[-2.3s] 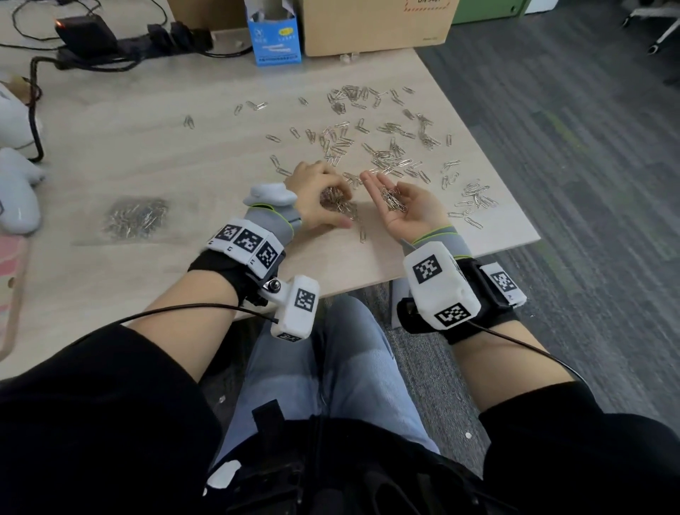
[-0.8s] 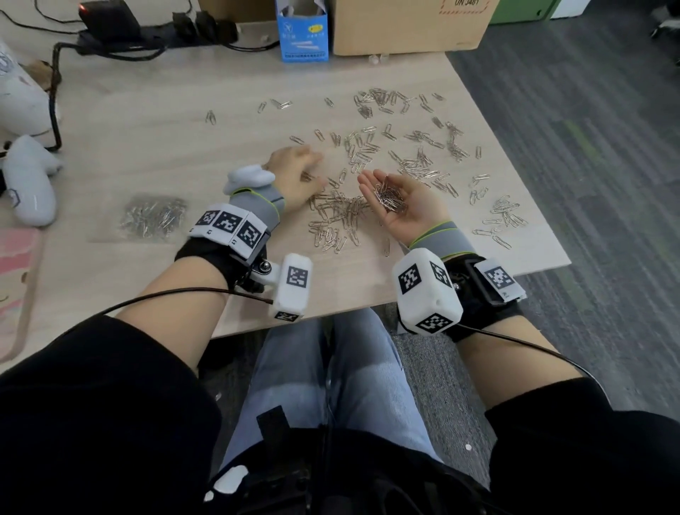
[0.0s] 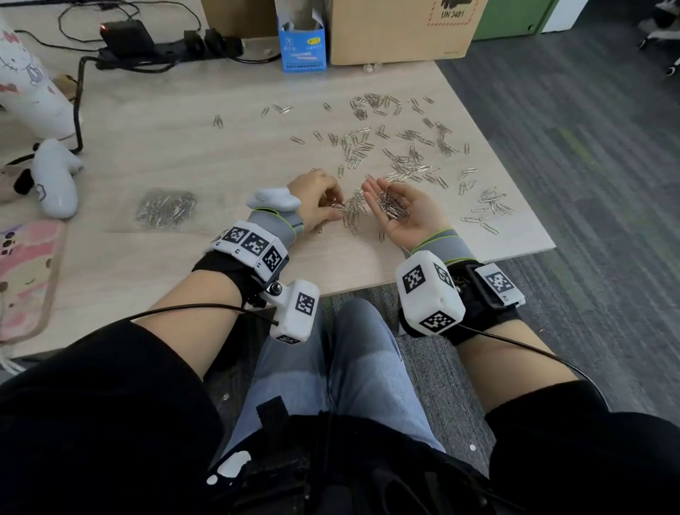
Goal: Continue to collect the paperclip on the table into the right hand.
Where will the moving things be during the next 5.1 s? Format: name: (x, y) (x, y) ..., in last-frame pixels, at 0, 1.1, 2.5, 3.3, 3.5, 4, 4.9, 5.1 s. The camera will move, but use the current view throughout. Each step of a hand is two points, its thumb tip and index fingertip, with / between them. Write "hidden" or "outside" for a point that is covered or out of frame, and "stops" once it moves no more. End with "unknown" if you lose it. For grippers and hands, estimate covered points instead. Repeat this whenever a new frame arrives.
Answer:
bunch of silver paperclips: (392, 206) (396, 199) (383, 208) (368, 202) (373, 198) (376, 208) (392, 211) (389, 207)
left hand: (343, 217)/(340, 203) (375, 163)/(391, 161) (333, 212)/(329, 205) (373, 185)/(374, 176) (334, 181)/(326, 169) (322, 232)/(308, 229) (344, 210)/(335, 201) (337, 209)/(335, 203)
right hand: (384, 185)/(374, 181) (396, 177)/(385, 173) (380, 187)/(369, 186) (366, 179)/(360, 179) (372, 181)/(359, 176) (372, 189)/(360, 184) (389, 191)/(377, 186) (387, 188)/(375, 182)

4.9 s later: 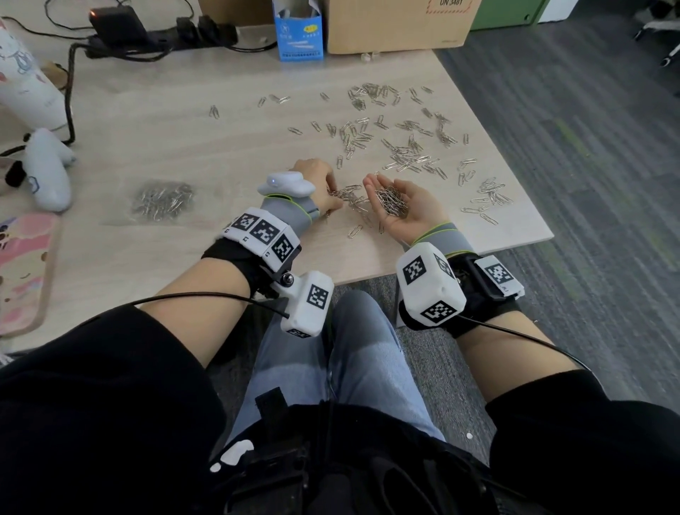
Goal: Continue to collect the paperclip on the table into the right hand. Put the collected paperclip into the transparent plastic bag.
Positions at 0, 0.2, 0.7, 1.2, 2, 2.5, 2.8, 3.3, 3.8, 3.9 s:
transparent plastic bag of paperclips: (166, 201) (166, 201) (166, 201) (166, 201) hidden hidden hidden (210, 198) (181, 160) (171, 158)
bunch of silver paperclips: (392, 202) (389, 198) (362, 189) (331, 180) (269, 193) (251, 182) (238, 175) hidden hidden hidden
left hand: (343, 202)/(335, 192) (337, 201)/(334, 195) (339, 173)/(337, 163) (329, 163)/(338, 148) (217, 190)/(209, 199) (232, 161)/(217, 185) (226, 154)/(219, 178) (214, 144)/(209, 170) (147, 88)/(146, 125) (133, 80)/(137, 120)
right hand: (389, 182)/(377, 176) (387, 179)/(375, 173) (361, 172)/(346, 167) (328, 160)/(313, 151) (261, 182)/(246, 178) (245, 167)/(224, 172) (241, 149)/(217, 177) (243, 132)/(217, 157) (204, 152)/(187, 164) (189, 141)/(169, 158)

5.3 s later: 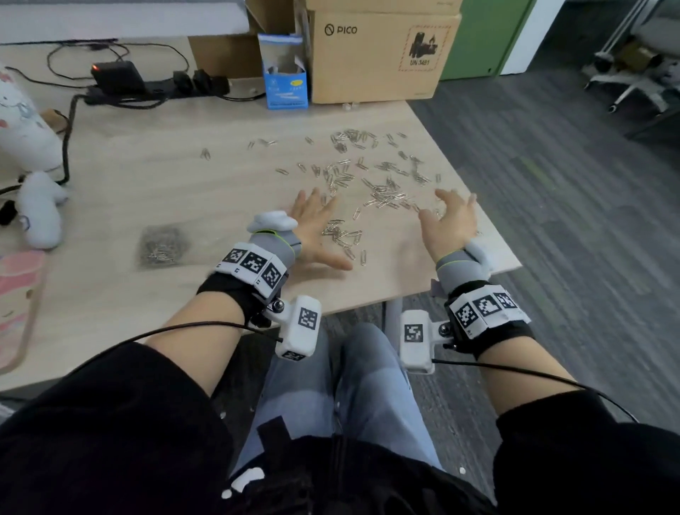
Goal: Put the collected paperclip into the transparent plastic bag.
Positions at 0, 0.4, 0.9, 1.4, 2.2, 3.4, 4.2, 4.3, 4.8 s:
bunch of silver paperclips: (386, 196) (386, 196) (385, 199) (366, 191) (364, 226) (434, 222) (410, 225) (410, 225) (399, 219)
left hand: (348, 267)/(334, 197) (369, 247)/(352, 201) (348, 209)/(329, 163) (374, 205)/(359, 167) (364, 228)/(361, 216) (405, 248)/(404, 227) (365, 238)/(359, 230) (360, 232)/(358, 225) (373, 201)/(374, 195)
right hand: (424, 209)/(437, 192) (398, 225)/(409, 217) (401, 206)/(416, 197) (381, 199)/(382, 186) (392, 210)/(377, 203) (434, 204)/(420, 201) (409, 209)/(394, 205) (407, 209)/(393, 206) (397, 203)/(385, 201)

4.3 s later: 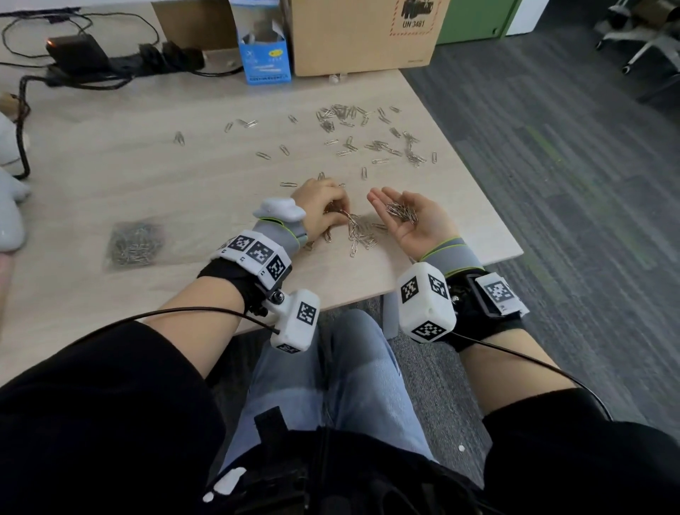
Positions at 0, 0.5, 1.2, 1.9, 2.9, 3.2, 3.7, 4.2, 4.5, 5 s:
bunch of silver paperclips: (401, 212) (388, 206) (385, 204) (383, 218) (372, 207) (382, 204) (401, 213) (402, 217) (381, 212) (334, 204)
left hand: (347, 221)/(345, 214) (359, 188)/(360, 181) (336, 201)/(331, 186) (328, 249)/(330, 214) (372, 191)/(372, 185) (386, 188)/(392, 181) (363, 256)/(353, 206) (350, 216)/(352, 210) (335, 198)/(338, 195) (328, 188)/(334, 176)
right hand: (397, 195)/(381, 192) (386, 189)/(372, 188) (380, 185)/(366, 179) (377, 199)/(363, 193) (370, 186)/(360, 182) (374, 182)/(359, 170) (392, 196)/(383, 189) (394, 201)/(383, 194) (379, 194)/(363, 192) (324, 179)/(306, 172)

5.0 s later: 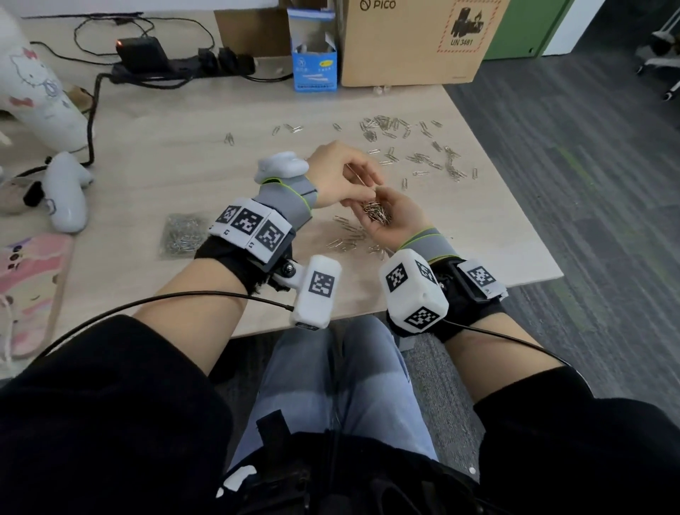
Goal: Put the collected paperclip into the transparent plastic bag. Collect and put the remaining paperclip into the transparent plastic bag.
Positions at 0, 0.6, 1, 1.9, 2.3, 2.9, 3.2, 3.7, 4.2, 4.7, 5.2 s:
transparent plastic bag of paperclips: (185, 235) (185, 235) (198, 235) (230, 236) (222, 236) (210, 235) (203, 235) stops
bunch of silver paperclips: (375, 211) (323, 225) (284, 212) hidden hidden hidden hidden hidden hidden hidden hidden
bunch of silver paperclips: (384, 127) (384, 127) (384, 127) (384, 127) (384, 127) (384, 127) (364, 127) (370, 161) (381, 160) (393, 183) (400, 192)
left hand: (373, 195)/(379, 185) (275, 215)/(270, 228) (270, 197)/(255, 213) (253, 202)/(240, 218) (272, 162)/(269, 170) (277, 130)/(246, 112) (309, 141)/(299, 127) (346, 140)/(345, 118) (375, 157)/(375, 135) (375, 154)/(384, 142) (393, 192)/(399, 169)
right hand: (368, 187)/(353, 179) (318, 210)/(298, 207) (278, 194)/(259, 197) (279, 177)/(259, 192) (318, 156)/(308, 156) (378, 125)/(396, 111) (364, 138)/(364, 131) (409, 127)/(417, 123) (386, 155)/(382, 136) (437, 144)/(432, 136) (418, 187)/(423, 165)

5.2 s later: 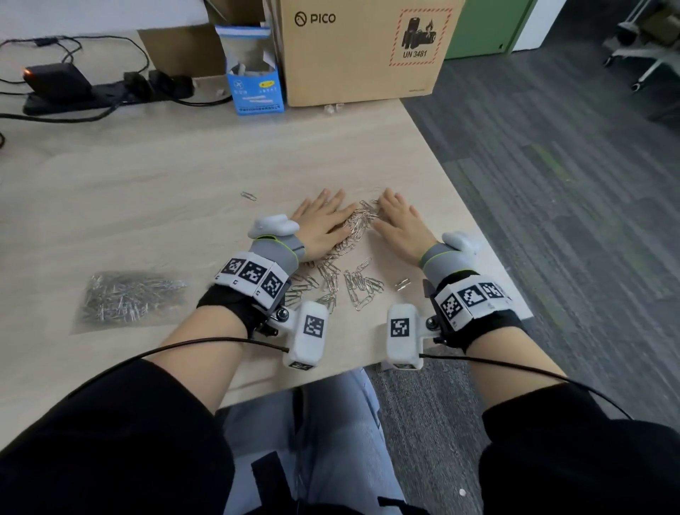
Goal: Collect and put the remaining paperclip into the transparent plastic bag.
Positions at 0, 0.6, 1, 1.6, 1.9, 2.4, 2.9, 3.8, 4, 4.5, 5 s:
bunch of silver paperclips: (356, 226) (331, 263) (331, 269) (336, 275) (343, 276) (350, 271) (336, 256) (388, 248) (398, 253) (410, 270) (395, 263)
left hand: (348, 228)/(354, 201) (273, 213)/(262, 192) (321, 254)/(318, 224) (294, 307)/(286, 263) (320, 298)/(313, 276) (349, 316)/(349, 241) (353, 269)/(354, 258) (394, 253)/(405, 238) (382, 228)/(391, 213) (372, 306)/(366, 269) (348, 267)/(347, 256)
right hand: (374, 221)/(380, 194) (348, 243)/(344, 223) (339, 263)/(328, 244) (379, 287)/(395, 260) (376, 284)/(373, 266) (394, 248)/(383, 238) (392, 242)/(371, 241) (387, 230)/(374, 222) (402, 232)/(383, 231) (412, 246)/(393, 246) (402, 243)/(380, 244)

